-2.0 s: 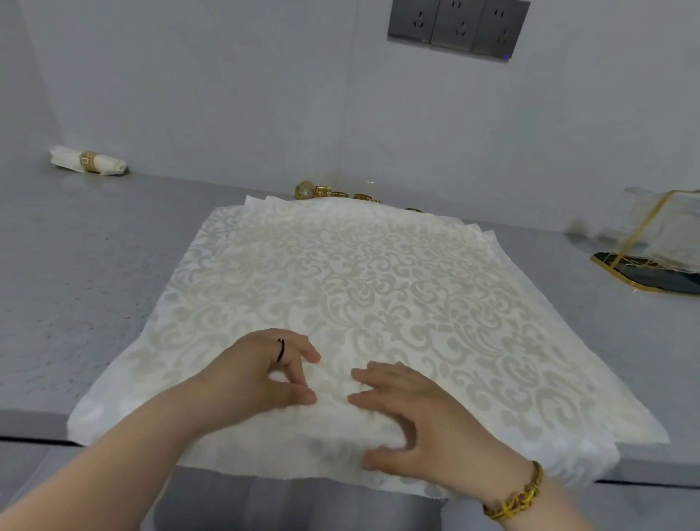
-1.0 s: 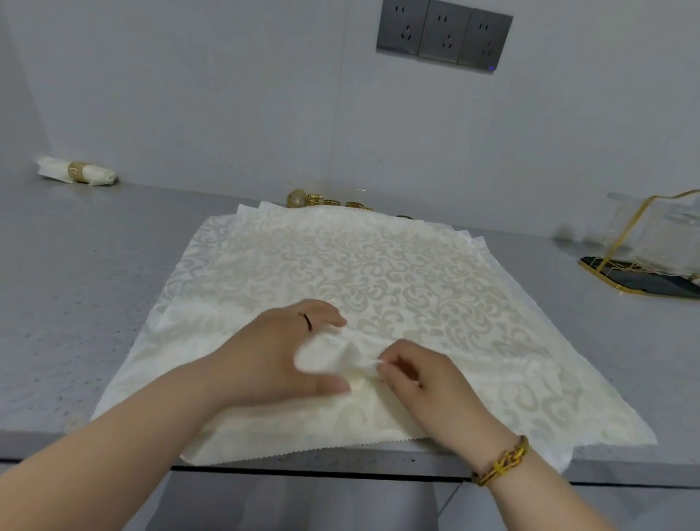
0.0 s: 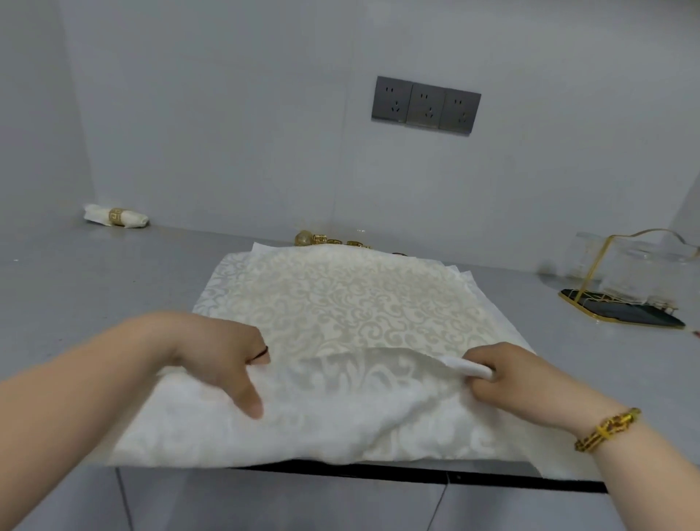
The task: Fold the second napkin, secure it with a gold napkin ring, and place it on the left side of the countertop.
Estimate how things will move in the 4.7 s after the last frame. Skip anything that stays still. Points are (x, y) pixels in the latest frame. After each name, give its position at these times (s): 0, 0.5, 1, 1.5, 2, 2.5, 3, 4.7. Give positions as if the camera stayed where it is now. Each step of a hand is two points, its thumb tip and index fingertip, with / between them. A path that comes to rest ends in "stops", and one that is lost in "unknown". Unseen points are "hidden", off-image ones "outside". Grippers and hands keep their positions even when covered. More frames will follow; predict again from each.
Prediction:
white patterned cloth napkin: (345, 345) (339, 334) (340, 329) (340, 330) (344, 334) (353, 312) (352, 320) (356, 344)
left hand: (262, 418)/(253, 402) (252, 280)/(246, 282) (275, 276)/(272, 273) (268, 272)/(263, 273) (263, 273)/(260, 271) (335, 339)/(333, 348) (314, 345)/(346, 328) (296, 341)/(277, 342)
right hand: (467, 376)/(487, 384) (454, 328)/(449, 323) (445, 296)/(438, 301) (454, 298)/(445, 299) (465, 304)/(467, 290) (322, 340)/(334, 330) (502, 341)/(516, 345) (452, 355)/(440, 359)

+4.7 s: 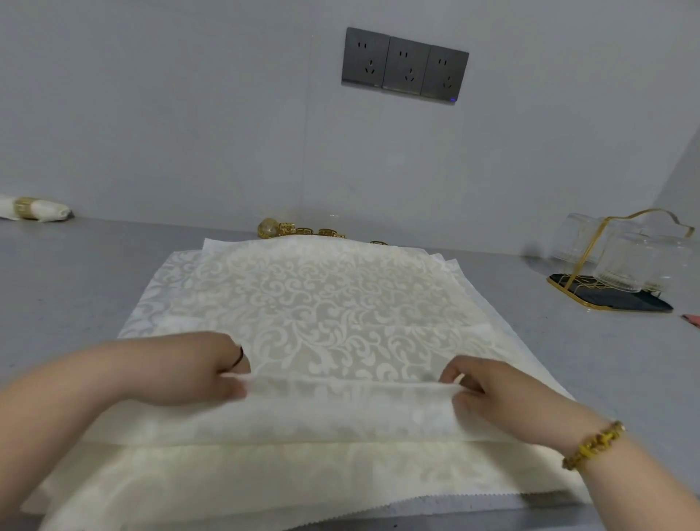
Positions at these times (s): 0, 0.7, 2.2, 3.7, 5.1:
white patterned cloth napkin: (334, 383) (326, 355) (344, 354) (396, 381) (415, 381)
left hand: (255, 378)/(227, 387) (246, 308)/(255, 310) (289, 330)/(273, 316) (335, 407)/(377, 407) (366, 432)/(343, 452)
right hand: (453, 384)/(440, 394) (402, 316)/(393, 310) (431, 388)/(424, 379) (427, 417)/(416, 372) (457, 469)/(485, 513)

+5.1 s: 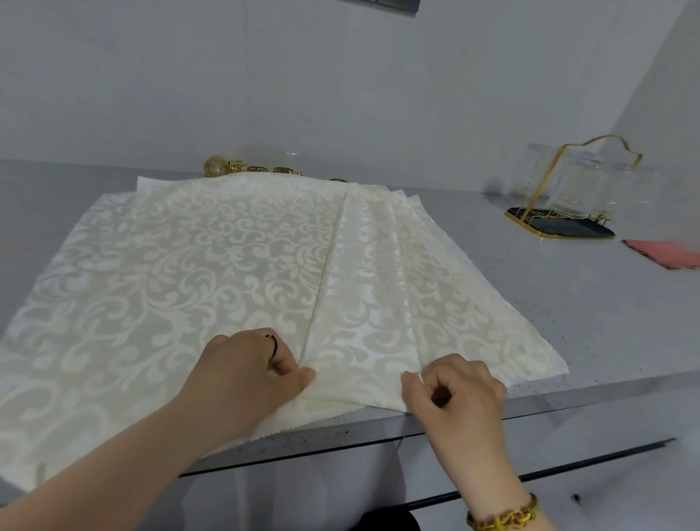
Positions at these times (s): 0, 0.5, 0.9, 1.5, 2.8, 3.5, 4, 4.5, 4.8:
white patterned cloth napkin: (365, 301) (367, 301) (370, 294) (366, 281) (368, 262) (368, 258) (356, 288) (355, 288) (355, 278)
left hand: (317, 354)/(292, 372) (316, 376)/(323, 403) (337, 340)/(344, 339) (332, 330)/(327, 348) (336, 279)/(309, 293) (339, 278)/(356, 278) (316, 314)/(320, 312) (333, 307)/(338, 334) (322, 305)/(328, 289)
right hand: (405, 378)/(429, 413) (409, 390)/(400, 383) (404, 365)/(402, 379) (403, 353)/(401, 353) (403, 291)/(402, 301) (396, 307)/(389, 299) (397, 318)/(404, 318) (390, 315)/(392, 331) (395, 318)/(389, 312)

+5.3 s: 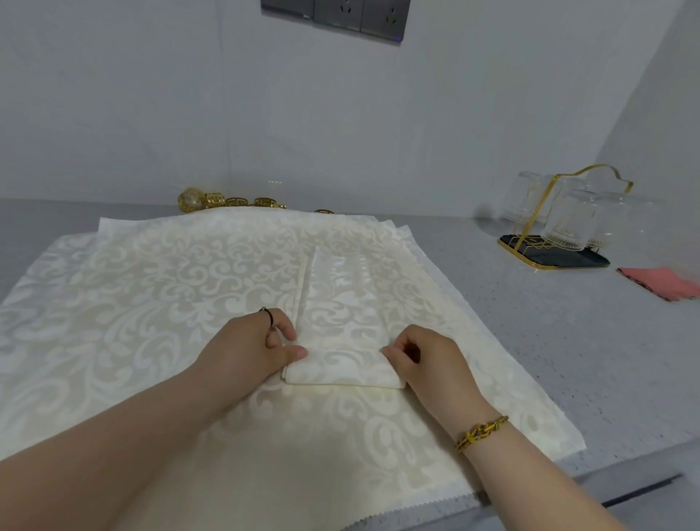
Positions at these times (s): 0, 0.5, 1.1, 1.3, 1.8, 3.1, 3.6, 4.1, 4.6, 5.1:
white patterned cloth napkin: (341, 328) (340, 336) (330, 338) (329, 340) (330, 324) (315, 318) (311, 305) (302, 357) (297, 352) (288, 333)
left hand: (305, 339)/(295, 338) (311, 356)/(318, 330) (291, 328)/(278, 346) (319, 403)/(318, 362) (310, 328)/(297, 332) (264, 320)/(307, 313) (302, 295)/(285, 295) (279, 339)/(230, 359) (283, 355)/(292, 315) (275, 295)/(266, 286)
right hand: (382, 338)/(392, 353) (383, 372)/(375, 341) (363, 337)/(378, 339) (367, 346)/(373, 354) (372, 322)/(365, 333) (342, 316)/(345, 321) (334, 281)/(358, 301) (348, 371)/(344, 338) (337, 336)/(347, 349) (312, 327)/(320, 317)

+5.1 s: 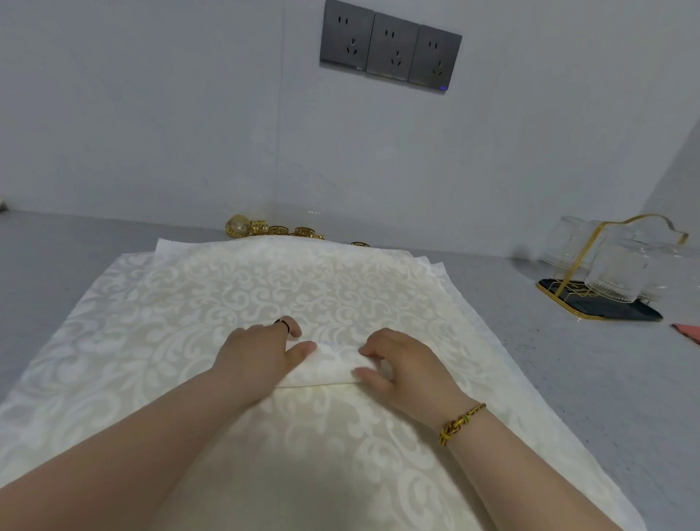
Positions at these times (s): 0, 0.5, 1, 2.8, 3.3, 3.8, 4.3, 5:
white patterned cloth napkin: (325, 367) (326, 356) (331, 355) (282, 315) (281, 317) (281, 319) (288, 322) (276, 324)
gold Greek-key napkin ring: (360, 244) (360, 244) (360, 244) (360, 244) (363, 234) (366, 223) (340, 335) (321, 316)
left hand: (315, 327)/(305, 317) (342, 358)/(357, 327) (357, 349)/(359, 335) (306, 305)/(302, 283) unknown
right hand: (351, 365)/(357, 353) (354, 365)/(349, 332) (356, 353)/(353, 352) (370, 256)/(365, 255) (347, 243)/(361, 247) (354, 226)/(369, 219) (327, 340)/(332, 317) (309, 330)/(324, 304)

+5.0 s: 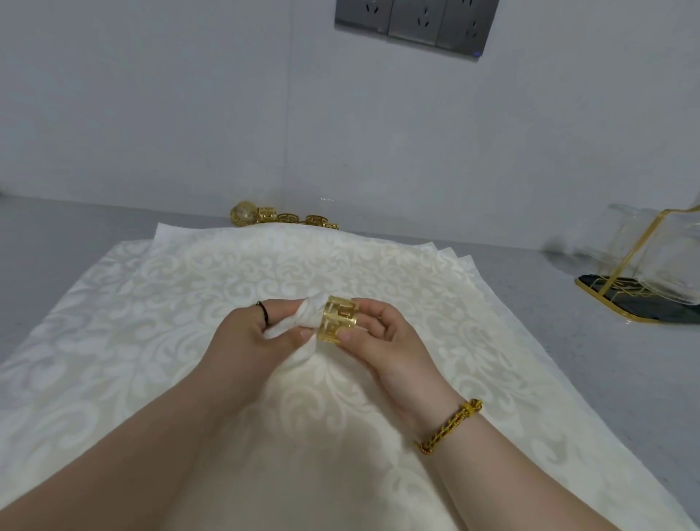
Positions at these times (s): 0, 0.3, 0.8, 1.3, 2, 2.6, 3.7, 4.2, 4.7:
white patterned cloth napkin: (284, 328) (290, 340) (290, 344) (305, 359) (312, 359) (320, 354) (308, 346) (287, 364) (302, 364)
gold Greek-key napkin ring: (338, 319) (340, 326) (333, 337) (321, 348) (321, 355) (312, 355) (298, 348) (305, 365) (305, 364)
left hand: (311, 327)/(324, 308) (323, 344)/(336, 334) (329, 346)/(318, 330) (337, 381)/(337, 292) (350, 371)/(342, 313) (339, 365)/(334, 313) (323, 357)/(315, 312) (262, 380)/(258, 321) (255, 383)/(254, 332)
right hand: (325, 336)/(341, 304) (334, 351)/(341, 303) (327, 359)/(333, 313) (316, 362)/(330, 322) (329, 349)/(357, 360) (359, 340)/(378, 349) (337, 350)/(341, 327) (304, 385)/(305, 325) (346, 383)/(340, 329)

